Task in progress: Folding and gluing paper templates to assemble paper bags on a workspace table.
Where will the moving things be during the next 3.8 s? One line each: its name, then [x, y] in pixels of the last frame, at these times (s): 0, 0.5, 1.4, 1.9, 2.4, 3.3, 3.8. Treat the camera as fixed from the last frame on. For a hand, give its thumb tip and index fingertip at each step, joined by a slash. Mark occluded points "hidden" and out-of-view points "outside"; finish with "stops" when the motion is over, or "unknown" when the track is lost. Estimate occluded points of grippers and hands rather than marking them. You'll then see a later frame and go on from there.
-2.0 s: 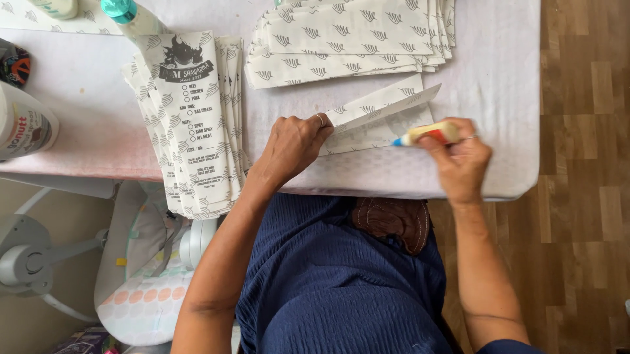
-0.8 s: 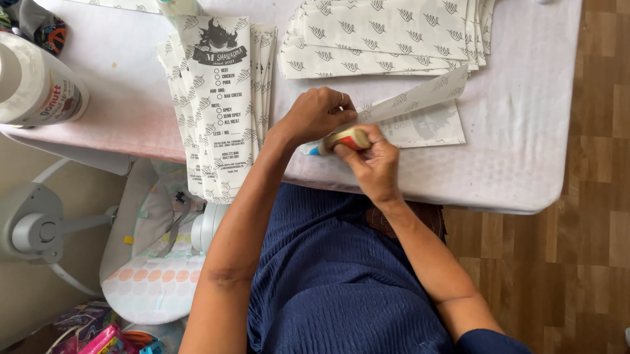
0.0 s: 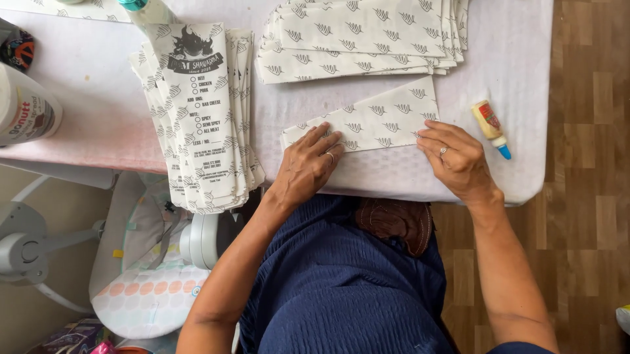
small glue bottle with blue tip: [489, 125] [489, 125] [489, 125] [489, 125] [489, 125] [478, 135] [476, 136]
printed white paper bag: [366, 121] [366, 123] [362, 125] [368, 121] [261, 118] [202, 116] [202, 116]
printed white paper bag: [362, 28] [362, 28] [362, 28] [362, 28] [368, 78] [378, 118] [381, 120]
left hand: [340, 153]/[341, 150] [344, 153]/[347, 147] [352, 154]/[339, 127] [377, 198]/[364, 129] [231, 142]/[216, 121] [339, 134]/[331, 146] [334, 125]/[331, 125]
right hand: [419, 143]/[416, 142] [418, 140]/[417, 141] [378, 149]/[387, 95] [409, 99]/[435, 81] [415, 84]/[397, 79] [478, 140]/[500, 125] [467, 134]/[489, 129]

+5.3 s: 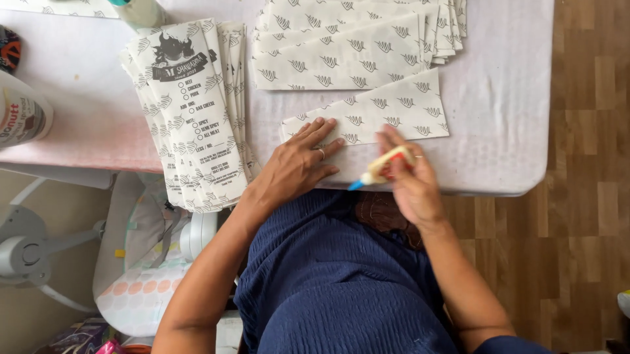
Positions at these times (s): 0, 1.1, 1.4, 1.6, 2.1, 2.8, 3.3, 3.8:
small glue bottle with blue tip: [386, 165] [496, 126] [496, 126] [496, 126] [519, 116] [461, 131] [478, 132] [335, 136]
printed white paper bag: [368, 114] [260, 95] [189, 108] [198, 107] [204, 116] stops
printed white paper bag: [341, 59] [341, 59] [343, 66] [363, 116] [372, 115] [379, 114] [381, 113] [383, 110]
left hand: [337, 169]/[343, 141] [225, 141]/[208, 124] [170, 135]/[155, 128] [216, 136]/[214, 128] [347, 137]/[344, 128] [339, 111]/[331, 114] [335, 108]/[331, 114] [338, 106]/[335, 106]
right hand: [395, 157]/[393, 147] [422, 90]/[425, 68] [403, 92]/[383, 85] [408, 141]/[405, 130] [507, 124]/[524, 114] [450, 130]/[470, 124] [472, 129]/[495, 127] [333, 139]/[346, 133]

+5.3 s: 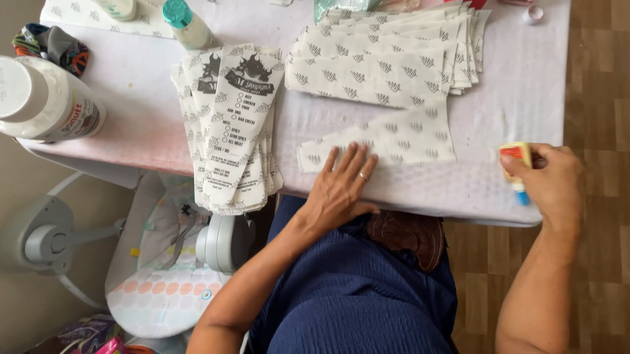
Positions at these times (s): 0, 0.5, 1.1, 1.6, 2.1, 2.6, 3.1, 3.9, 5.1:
small glue bottle with blue tip: [515, 166] [531, 152] [515, 142] [446, 157] [506, 156] [455, 156] [339, 156] [433, 188] [509, 161]
printed white paper bag: [380, 140] [254, 111] [228, 124] stops
printed white paper bag: [368, 77] [372, 77] [387, 134] [392, 136] [398, 136] [394, 134] [400, 129] [386, 136] [402, 142]
left hand: [379, 211]/[375, 155] [236, 129]/[219, 108] [356, 162]/[355, 140] [348, 135]/[343, 135] [346, 134]/[343, 136] [344, 131]/[342, 131] [341, 128]/[342, 129] [346, 173]/[358, 158] [345, 164]/[348, 163]
right hand: [505, 159]/[521, 150] [403, 113]/[406, 88] [515, 155]/[529, 127] [438, 161]/[454, 148] [506, 150]/[521, 150] [453, 152]/[466, 150] [333, 158]/[344, 151] [452, 178]/[444, 170] [447, 163]/[445, 167]

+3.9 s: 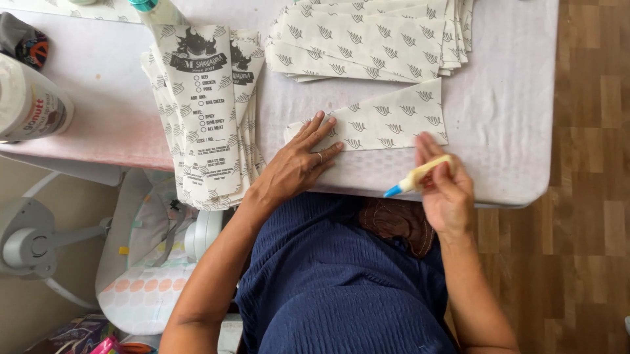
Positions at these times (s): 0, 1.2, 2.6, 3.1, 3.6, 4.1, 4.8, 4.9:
small glue bottle with blue tip: [421, 174] [500, 143] stops
printed white paper bag: [372, 122] [388, 127] [386, 132] stops
left hand: [332, 162]/[344, 146] [330, 152]/[333, 151] [352, 153]/[354, 153] [353, 151]/[356, 151] [365, 170]/[371, 151] [368, 177]/[371, 155] [359, 171]/[359, 154] [360, 158]/[345, 155]
right hand: [440, 163]/[432, 155] [435, 148]/[434, 151] [418, 158]/[422, 159] [422, 156]/[422, 161] [394, 175]/[399, 157] [400, 177]/[400, 163] [405, 162]/[436, 112] [405, 161]/[437, 112]

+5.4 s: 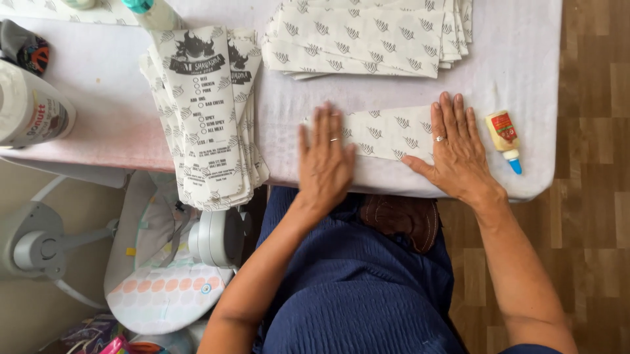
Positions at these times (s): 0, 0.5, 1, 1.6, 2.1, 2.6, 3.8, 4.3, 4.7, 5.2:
small glue bottle with blue tip: [504, 137] [504, 137] [504, 137] [504, 137] [533, 131] [431, 145] [340, 148] [370, 170] [462, 183] [509, 158]
printed white paper bag: [382, 133] [385, 130] [312, 134] [206, 116] stops
printed white paper bag: [354, 45] [354, 45] [354, 45] [378, 129] [391, 126] [390, 124] [397, 117] [390, 128] [379, 126] [350, 113]
left hand: [351, 146]/[337, 112] [378, 176]/[387, 143] [287, 137]/[266, 108] [326, 141]/[327, 122] [359, 157]/[361, 142] [348, 130]/[345, 129] [346, 119]/[344, 120] [351, 158]/[360, 140] [349, 171]/[360, 150] [341, 183]/[299, 141]
right hand: [403, 161]/[435, 104] [380, 218]/[402, 146] [437, 91]/[438, 67] [427, 147]/[419, 135] [509, 140]/[540, 121] [420, 150]/[437, 142] [340, 150]/[354, 145] [376, 167]/[380, 160] [476, 176]/[479, 163] [506, 149]/[522, 151]

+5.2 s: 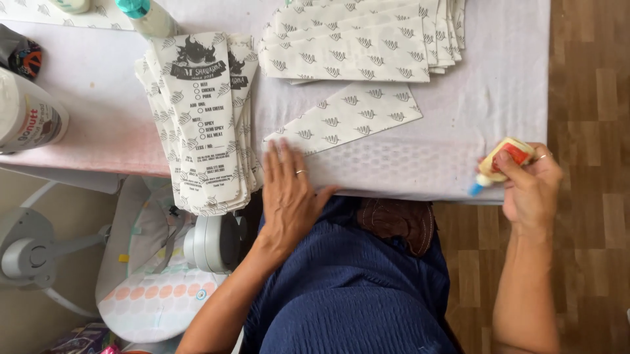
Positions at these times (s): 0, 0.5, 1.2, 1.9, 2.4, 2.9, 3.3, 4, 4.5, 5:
small glue bottle with blue tip: [503, 162] [499, 137] [499, 137] [416, 146] [510, 142] [431, 141] [329, 147] [480, 132] [498, 141] [498, 141]
printed white paper bag: [346, 118] [342, 161] [209, 123] stops
printed white paper bag: [348, 53] [348, 53] [376, 123] [387, 119] [390, 120] [387, 117] [393, 116] [376, 123] [371, 123] [368, 160]
left hand: [338, 187]/[296, 146] [320, 168]/[310, 141] [347, 160]/[344, 141] [339, 134]/[336, 135] [336, 127]/[331, 129] [334, 123]/[333, 120] [334, 121]/[332, 122] [354, 174]/[359, 142] [328, 180]/[298, 138] [336, 184]/[340, 154]
right hand: [500, 153]/[515, 155] [429, 94]/[434, 69] [487, 132]/[494, 112] [406, 149]/[422, 138] [505, 140]/[528, 143] [424, 142]/[444, 135] [326, 148]/[337, 141] [460, 135]/[466, 116] [428, 169]/[454, 131] [393, 84]/[386, 43]

